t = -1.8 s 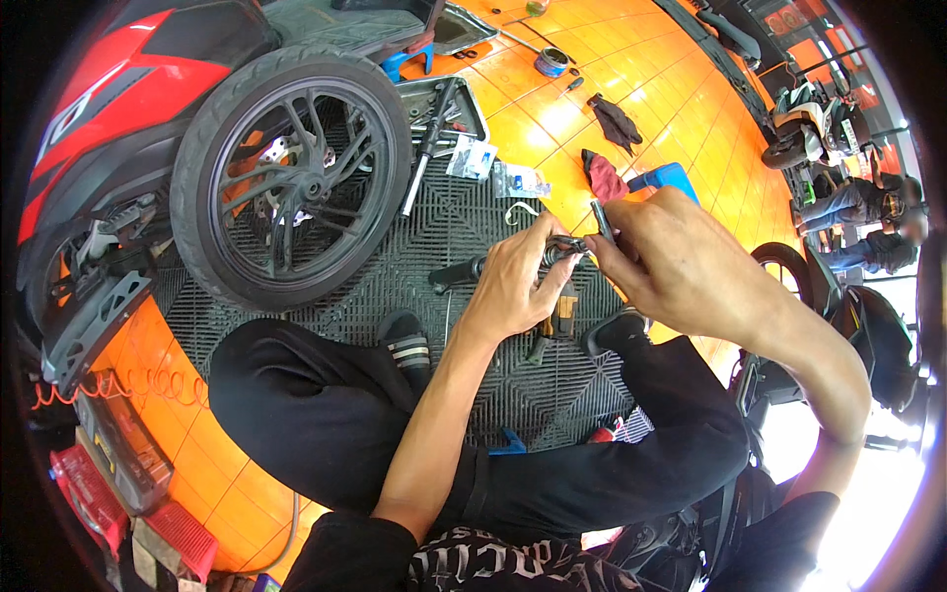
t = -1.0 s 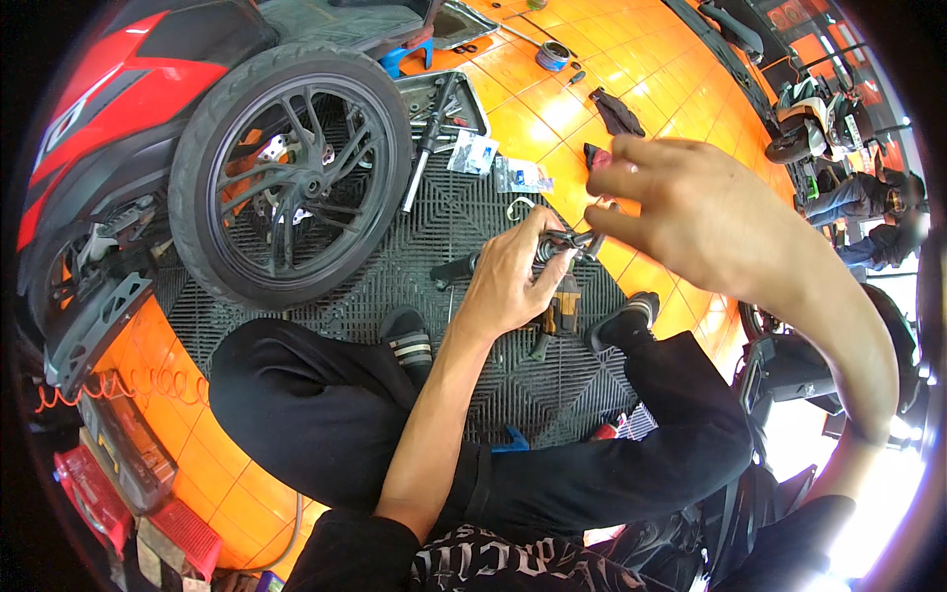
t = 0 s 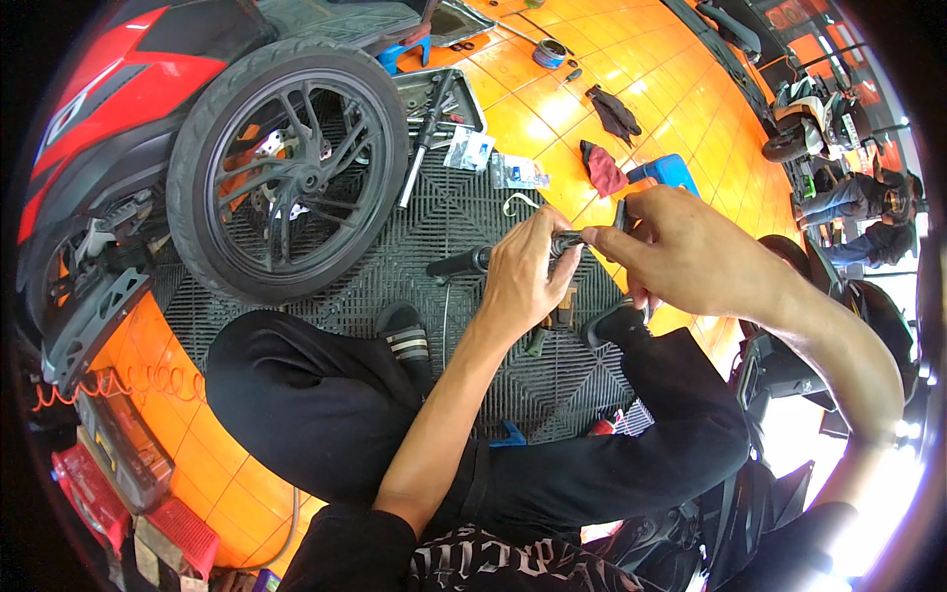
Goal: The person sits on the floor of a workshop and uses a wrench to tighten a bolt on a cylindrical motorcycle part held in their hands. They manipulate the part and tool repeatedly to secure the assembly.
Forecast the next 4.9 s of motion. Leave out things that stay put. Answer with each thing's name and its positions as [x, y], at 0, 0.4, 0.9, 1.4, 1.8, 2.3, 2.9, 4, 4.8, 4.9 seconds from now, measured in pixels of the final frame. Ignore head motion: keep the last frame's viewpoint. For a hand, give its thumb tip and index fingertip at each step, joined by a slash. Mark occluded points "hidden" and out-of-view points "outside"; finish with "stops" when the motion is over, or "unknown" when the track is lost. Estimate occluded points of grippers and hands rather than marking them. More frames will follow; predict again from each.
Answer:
black motorcycle fork tube with spring: [491, 259] [495, 261] [495, 255] [507, 248] [523, 244] [522, 241] [489, 228] [456, 253] [438, 247] [449, 253]
silver T-handle wrench: [613, 231] [604, 239] [593, 224] [570, 224] [566, 222] [576, 223] [522, 191] [484, 223] [493, 220] [512, 230]
left hand: [574, 248]/[562, 230] [576, 254]/[565, 230] [562, 242]/[546, 222] [552, 235]/[536, 215] [556, 234]/[539, 217] [552, 231]/[532, 217] [516, 213]/[499, 187] [503, 237]/[491, 214] [478, 226]/[456, 208] [468, 228]/[448, 208]
right hand: [597, 238]/[637, 276] [631, 260]/[622, 228] [607, 247]/[604, 217] [564, 247]/[585, 198] [578, 243]/[571, 200] [592, 180]/[548, 164] [500, 207]/[504, 185] [487, 240]/[485, 219] [512, 224]/[486, 196] [524, 245]/[495, 217]

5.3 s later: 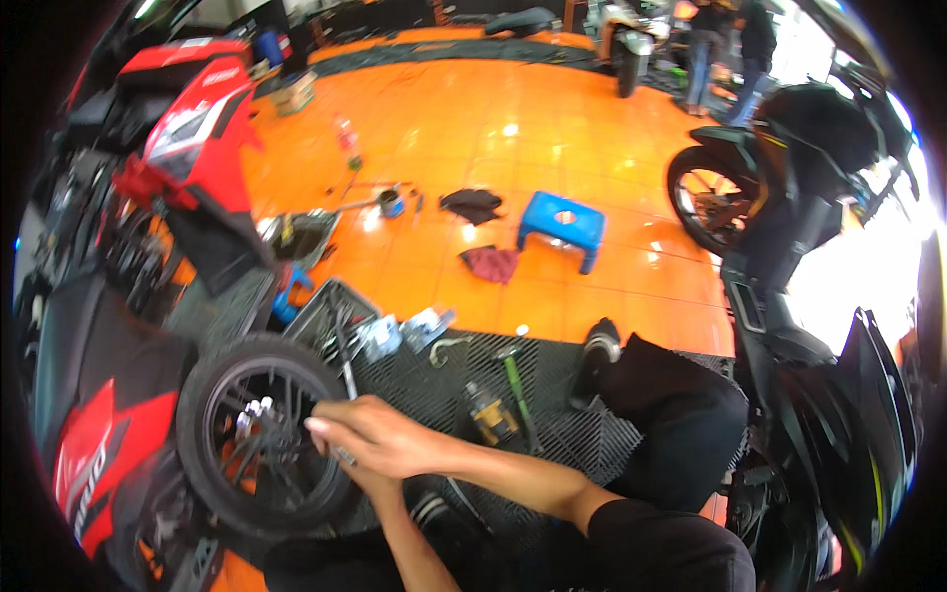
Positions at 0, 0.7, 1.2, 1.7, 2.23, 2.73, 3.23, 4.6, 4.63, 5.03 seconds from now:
black motorcycle fork tube with spring: [379, 441] [380, 427] [396, 422] [394, 417] [397, 418] [390, 424] [389, 411] stops
silver T-handle wrench: [340, 451] [345, 425] [368, 414] [358, 412] [365, 411] [368, 397] [362, 379] [380, 360] stops
left hand: [373, 422]/[354, 414] [399, 404]/[383, 402] [413, 405]/[390, 400] [411, 400]/[385, 398] [416, 403]/[382, 403] [408, 405]/[372, 400] [401, 405]/[370, 383] [416, 396]/[385, 382] stops
right hand: [322, 433]/[326, 436] [340, 443]/[334, 397] [339, 375]/[351, 409] [359, 395]/[353, 408] [356, 423]/[347, 373] [368, 406]/[348, 371] [360, 387]/[348, 367] [379, 377]/[374, 365] [379, 377]/[374, 364] [382, 368]/[387, 361]

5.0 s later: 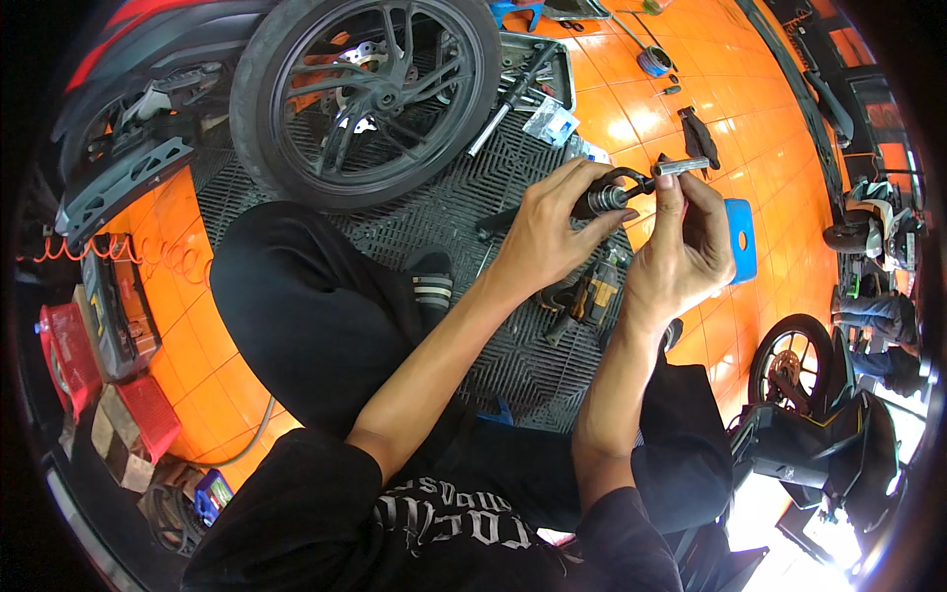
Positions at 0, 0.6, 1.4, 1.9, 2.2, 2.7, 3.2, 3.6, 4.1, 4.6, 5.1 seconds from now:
black motorcycle fork tube with spring: [587, 204] [575, 214] [555, 207] [551, 199] [542, 199] [538, 199] [546, 199] [537, 189] [531, 189] stops
silver T-handle wrench: [673, 169] [670, 182] [574, 157] [519, 137] [502, 119] [492, 109] [510, 110] [499, 100] [480, 99] [493, 95] [496, 89]
left hand: [626, 219]/[615, 174] [624, 222]/[619, 188] [587, 179]/[581, 172] [568, 159]/[549, 177] [558, 147]/[541, 166] [547, 143]/[531, 160] [564, 157]/[551, 163] [537, 152]/[542, 131] [528, 184]/[544, 153] [527, 156]/[538, 138] [529, 145]/[536, 140]
right hand: [655, 176]/[668, 179] [700, 186]/[667, 158] [585, 176]/[555, 201] [549, 175]/[542, 205] [545, 178]/[530, 191] [546, 199]/[547, 175] [513, 208]/[537, 162] [492, 184]/[520, 155] [491, 190]/[517, 158] [490, 183]/[519, 153] [486, 177]/[518, 146]

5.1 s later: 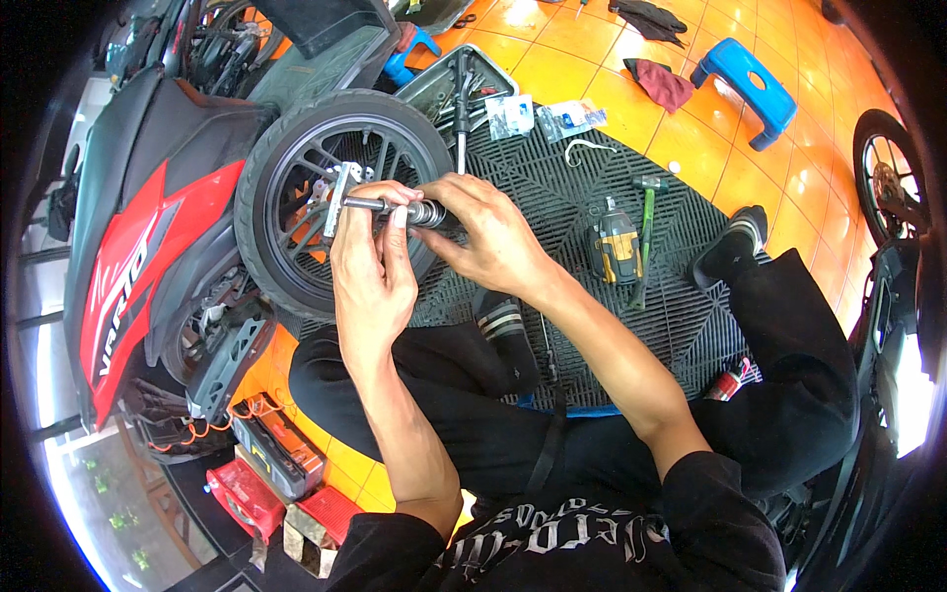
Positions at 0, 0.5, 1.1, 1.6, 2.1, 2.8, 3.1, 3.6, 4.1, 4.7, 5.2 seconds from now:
black motorcycle fork tube with spring: [444, 219] [444, 221] [456, 219] [445, 230] [454, 221] [478, 216] [479, 214] [474, 219] [483, 220] [484, 214] [484, 208]
silver T-handle wrench: [342, 201] [349, 193] [372, 199] [349, 229] [368, 214] [383, 189] [388, 186] [375, 192] [400, 204] [394, 189] [384, 174]
left hand: [400, 208]/[405, 198] [401, 207]/[404, 196] [417, 211]/[421, 191] [408, 224]/[409, 208] [412, 217]/[416, 200] [436, 199]/[439, 191] [440, 197]/[443, 189] [427, 203]/[428, 196] [446, 210]/[448, 203] [442, 202]/[445, 189] [485, 206]/[452, 172]
right hand: [422, 236]/[424, 196] [421, 234]/[428, 199] [438, 228]/[443, 197] [436, 251]/[429, 211] [441, 243]/[432, 207] [468, 241]/[481, 222] [466, 238]/[483, 215] [463, 233]/[477, 226] [474, 226]/[478, 227] [473, 222]/[479, 224] [466, 215]/[474, 215]

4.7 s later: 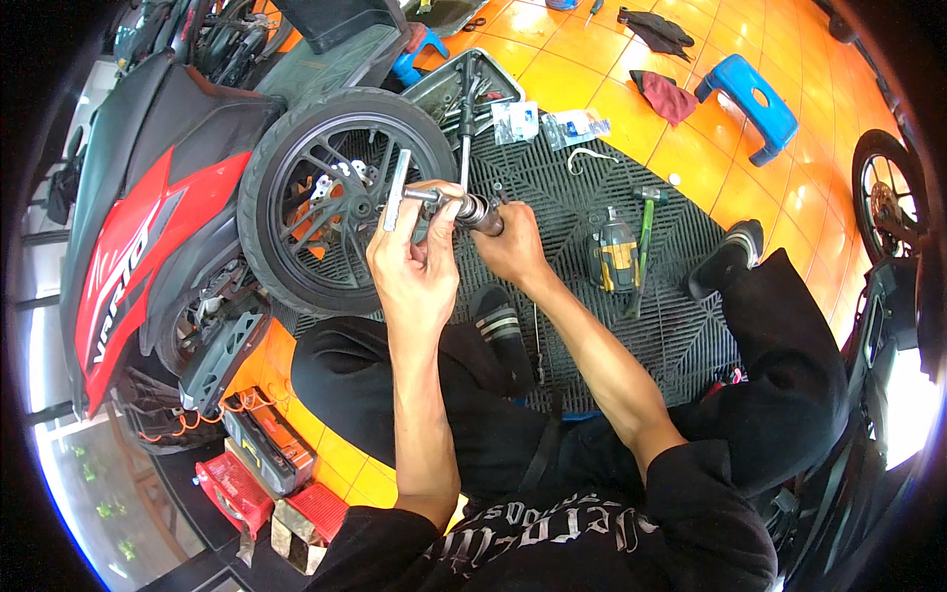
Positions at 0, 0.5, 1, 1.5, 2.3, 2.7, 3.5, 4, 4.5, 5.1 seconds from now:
black motorcycle fork tube with spring: [487, 219] [487, 213] [493, 210] [490, 217] [507, 222] [515, 219] [524, 216] [522, 223] [510, 223] [506, 222]
silver T-handle wrench: [401, 191] [392, 176] [402, 166] [392, 177] [413, 182] [433, 183] [460, 191] [442, 198] [397, 203] [409, 199]
left hand: [448, 206]/[452, 193] [490, 211]/[459, 176] [471, 186]/[463, 171] [474, 200]/[464, 186] [497, 207]/[484, 185] [509, 202]/[496, 188] [522, 206]/[504, 192] [519, 209]/[500, 196] [489, 209]/[471, 197] [493, 212]/[478, 196]
right hand: [474, 226]/[480, 228] [468, 219]/[475, 219] [470, 217]/[477, 215] [471, 219]/[475, 217] [482, 225]/[490, 217] [480, 234]/[494, 219] [486, 230]/[501, 226] [486, 231]/[504, 228] [513, 262]/[505, 207] [519, 222]/[515, 205]

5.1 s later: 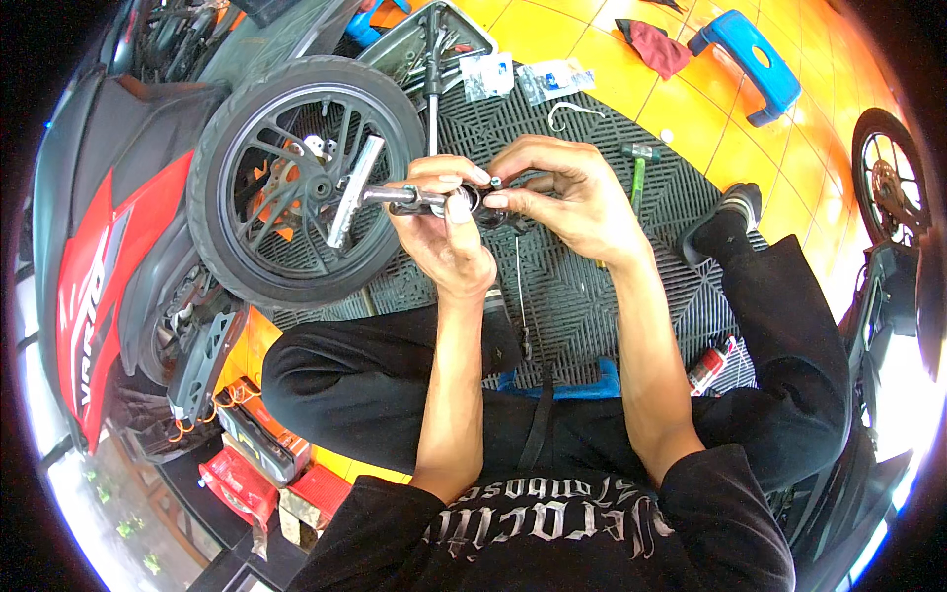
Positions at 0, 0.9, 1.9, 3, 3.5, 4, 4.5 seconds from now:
black motorcycle fork tube with spring: [479, 206] [483, 206] [496, 206] [478, 202] [477, 201] [471, 195] [459, 176]
silver T-handle wrench: [360, 192] [355, 199] [380, 192] [448, 153] [447, 151] [466, 126] [360, 186]
left hand: [463, 198]/[443, 178] [458, 199]/[441, 180] [478, 196]/[458, 183] [489, 185]/[464, 159] [487, 187]/[469, 162] [502, 171]/[492, 149] [478, 155]/[449, 141]
right hand: [495, 202]/[490, 181] [489, 201]/[490, 183] [503, 169]/[499, 166] [523, 205]/[512, 180] [513, 205]/[510, 175] [454, 205]/[376, 148] [397, 189]/[353, 155]

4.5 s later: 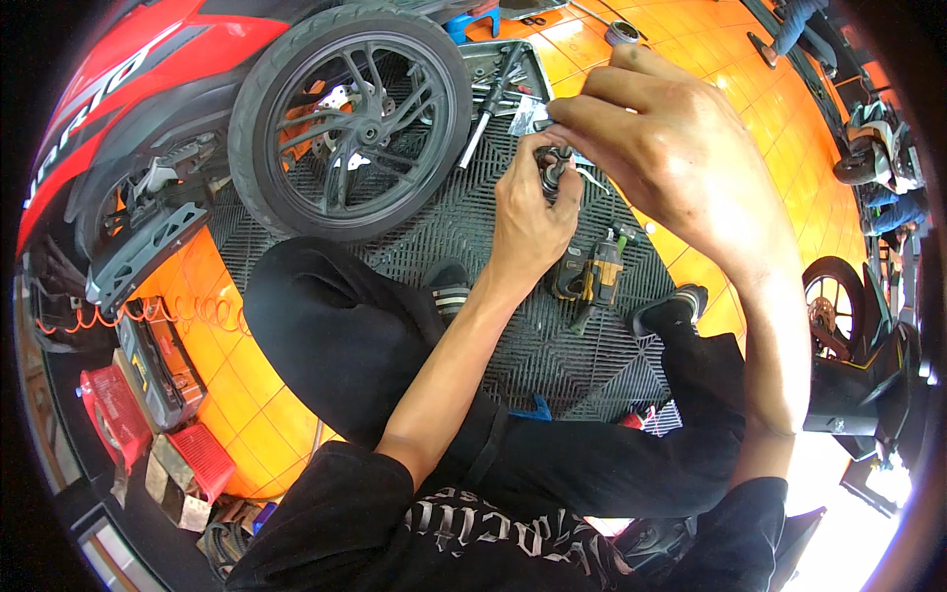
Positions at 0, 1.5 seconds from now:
black motorcycle fork tube with spring: [552, 175] [553, 221]
silver T-handle wrench: [556, 130] [630, 177]
left hand: [575, 167]/[560, 147] [629, 206]/[615, 176]
right hand: [582, 149]/[570, 110] [645, 169]/[666, 147]

